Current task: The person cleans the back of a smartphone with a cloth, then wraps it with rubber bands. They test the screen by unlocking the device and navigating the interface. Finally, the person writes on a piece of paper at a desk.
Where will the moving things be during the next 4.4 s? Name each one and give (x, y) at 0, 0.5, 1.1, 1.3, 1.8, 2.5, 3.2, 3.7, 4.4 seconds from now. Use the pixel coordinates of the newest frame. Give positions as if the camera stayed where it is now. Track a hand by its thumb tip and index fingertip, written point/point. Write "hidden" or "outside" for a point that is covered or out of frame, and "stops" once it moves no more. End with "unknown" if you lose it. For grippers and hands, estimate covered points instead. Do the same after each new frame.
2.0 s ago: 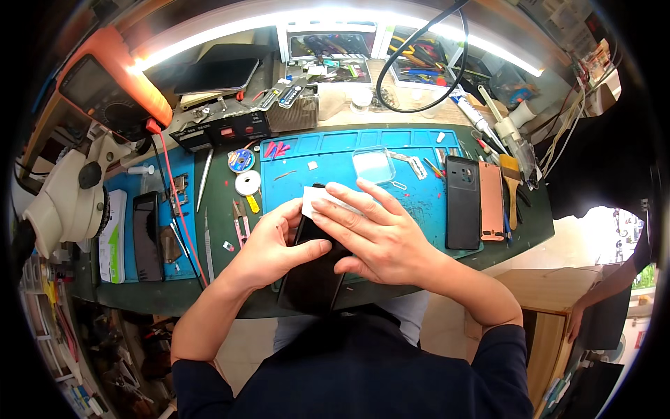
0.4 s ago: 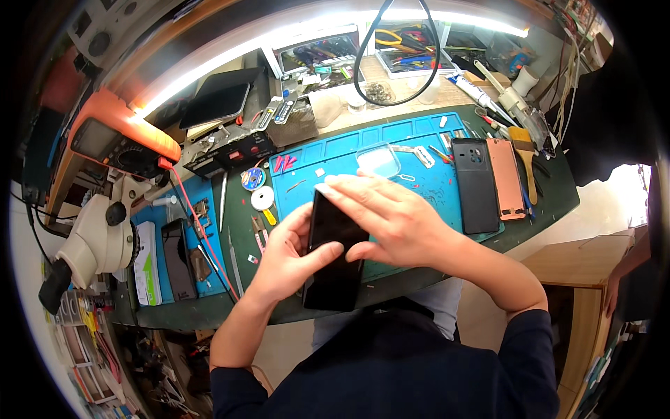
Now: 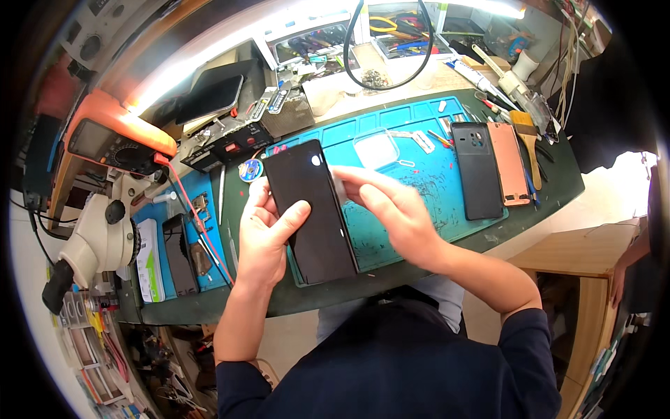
black smartphone: (312, 213) (318, 231) (320, 240) (316, 235) (316, 240) (316, 245) (314, 234) (311, 221) (314, 204)
white cleaning cloth: (339, 189) (347, 150) (337, 163) (333, 199) (335, 172) (331, 223) (330, 202) (327, 262) (415, 206)
left hand: (306, 203)/(292, 173) (314, 216)/(310, 177) (316, 222)/(322, 185) (310, 220)/(318, 184) (311, 225)/(317, 183) (310, 227)/(318, 184) (307, 217)/(319, 183) (303, 209)/(314, 181) (296, 192)/(299, 180)
right hand: (357, 198)/(339, 169) (356, 167)/(345, 140) (364, 183)/(341, 162) (362, 213)/(338, 202) (361, 200)/(340, 187) (362, 235)/(340, 229) (359, 235)/(334, 224) (355, 269)/(333, 264) (422, 215)/(417, 187)

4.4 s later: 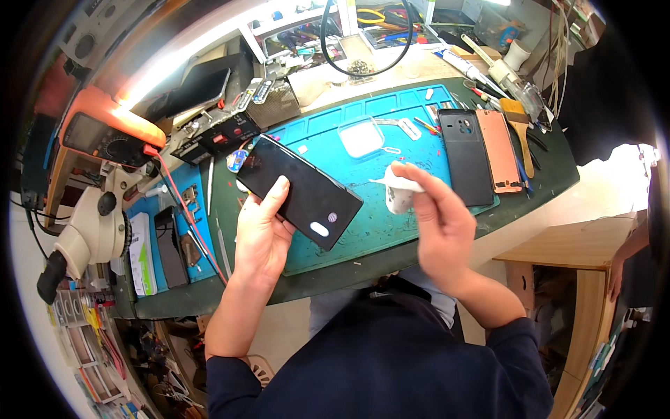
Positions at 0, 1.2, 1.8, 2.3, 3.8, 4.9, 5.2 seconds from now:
black smartphone: (299, 192) (316, 195) (321, 193) (305, 183) (336, 214) (343, 217) (343, 214)
white cleaning cloth: (399, 191) (362, 202) (354, 226) (394, 220) (377, 156) (365, 195) (369, 181)
left hand: (281, 180)/(284, 169) (295, 184)/(296, 171) (301, 183)/(301, 171) (286, 177)/(279, 166) (328, 245)/(331, 212) (328, 243)/(342, 214) (328, 240)/(345, 214)
right hand: (407, 200)/(401, 171) (382, 241)/(365, 219) (379, 249)/(363, 231) (407, 204)/(388, 193) (390, 159)/(386, 147) (385, 208)/(367, 185) (386, 203)/(367, 180)

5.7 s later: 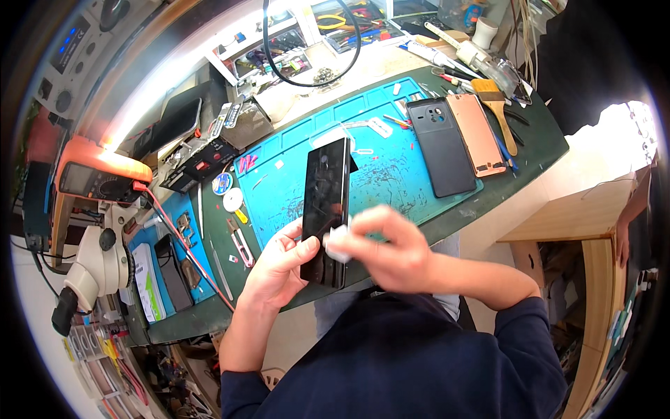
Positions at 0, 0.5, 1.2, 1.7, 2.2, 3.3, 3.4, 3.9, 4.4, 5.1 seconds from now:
black smartphone: (326, 213) (334, 208) (338, 215) (321, 201) (316, 201) (321, 238) (335, 258) (335, 229) (307, 231) (312, 237)
white cleaning cloth: (337, 243) (325, 229) (350, 168) (328, 243) (339, 235) (394, 131) stops
left hand: (314, 239)/(327, 214) (333, 246)/(325, 210) (336, 249)/(330, 215) (313, 221)/(316, 201) (313, 218)/(315, 201) (291, 235)/(291, 229) (305, 253)/(309, 254) (280, 210)/(277, 184) (302, 213)/(307, 194) (307, 217)/(317, 203)
right hand: (360, 245)/(335, 237) (348, 279)/(329, 218) (362, 251)/(339, 181) (358, 301)/(329, 241) (360, 291)/(335, 234) (376, 164)/(360, 158) (347, 194)/(333, 207) (332, 192)/(326, 196) (325, 121)/(332, 120) outside

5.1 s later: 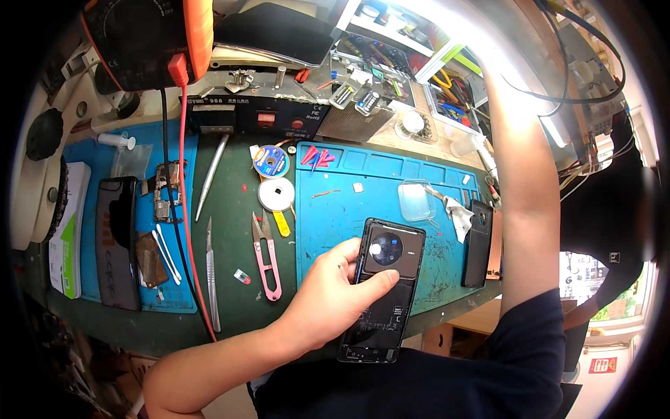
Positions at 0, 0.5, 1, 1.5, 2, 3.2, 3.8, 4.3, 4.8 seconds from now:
black smartphone: (383, 292) (384, 290) (382, 288) (366, 272) (363, 279) (323, 374) (248, 383) (371, 352) (379, 297)
yellow rubber band: hidden hidden hidden hidden (444, 236) (366, 353) (392, 344) (411, 301) (432, 214)
yellow rubber band: hidden hidden hidden (467, 120) (404, 277) stops
left hand: (397, 272)/(396, 256) (397, 270)/(396, 257) (395, 268)/(395, 253) (378, 254)/(374, 230) (377, 241)/(370, 224) (330, 331)/(325, 302) (231, 363)/(229, 314) (389, 327)/(386, 295) (399, 280)/(387, 218)
right hand: (437, 35)/(448, 33) (443, 34)/(452, 33) (445, 32)/(450, 33) (466, 109)/(457, 107) (455, 229)/(448, 220) (389, 333)/(355, 328) (471, 304)/(460, 294) (412, 301)/(399, 301) (468, 231)/(470, 223)

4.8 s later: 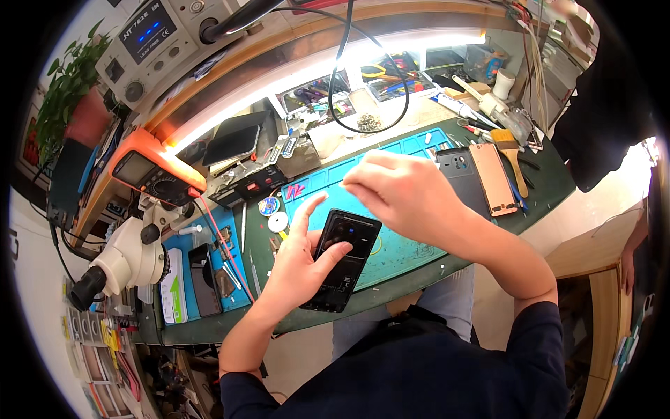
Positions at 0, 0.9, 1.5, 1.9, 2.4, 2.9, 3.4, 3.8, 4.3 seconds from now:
black smartphone: (340, 262) (346, 251) (352, 239) (342, 245) (289, 215) (319, 232) (323, 241) (289, 231) (313, 236)
yellow rubber band: (335, 193) hidden hidden hidden (342, 205) (323, 224) (323, 222) (328, 236) (323, 236)
left hand: (345, 246)/(328, 208) (329, 223)/(343, 216) (353, 229)/(321, 186) (339, 216)/(329, 192) (269, 194)/(271, 185) (308, 212)/(325, 192) (293, 204)/(331, 194) (265, 198)/(290, 190) (296, 209)/(327, 211)
right hand: (356, 191)/(359, 184) (357, 231)/(359, 211) (333, 193)/(328, 178) (345, 218)/(326, 203) (424, 250)/(430, 242) (331, 309)/(338, 241) (343, 290)/(323, 245) (382, 284)/(380, 238) (327, 290)/(318, 247)

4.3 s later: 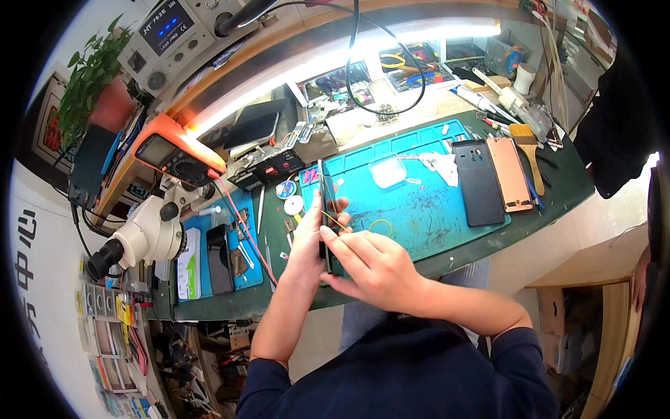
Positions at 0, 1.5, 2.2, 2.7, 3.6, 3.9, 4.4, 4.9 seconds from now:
black smartphone: (326, 220) (309, 220) (360, 234) (371, 240) (368, 242) (368, 242) (372, 236) (348, 207)
yellow rubber band: (334, 220) (310, 220) (363, 233) (379, 240) (377, 237) (377, 237) (391, 229) (359, 204)
yellow rubber band: (380, 227) (380, 227) (414, 192) (400, 213) (401, 276) (407, 302) (459, 247) (461, 191)
left hand: (310, 192)/(341, 197) (299, 205)/(324, 174) (383, 256)/(365, 203) (391, 249)/(376, 204) (248, 253)/(243, 222) (404, 304)/(420, 266) (379, 251)/(388, 220) (360, 203)/(355, 187)
right hand: (334, 273)/(326, 229) (392, 225)/(393, 214) (423, 182)/(422, 174) (411, 208)/(404, 195) (518, 287)/(514, 296) (414, 314)/(409, 323) (456, 257)/(446, 266) (454, 201)/(446, 204)

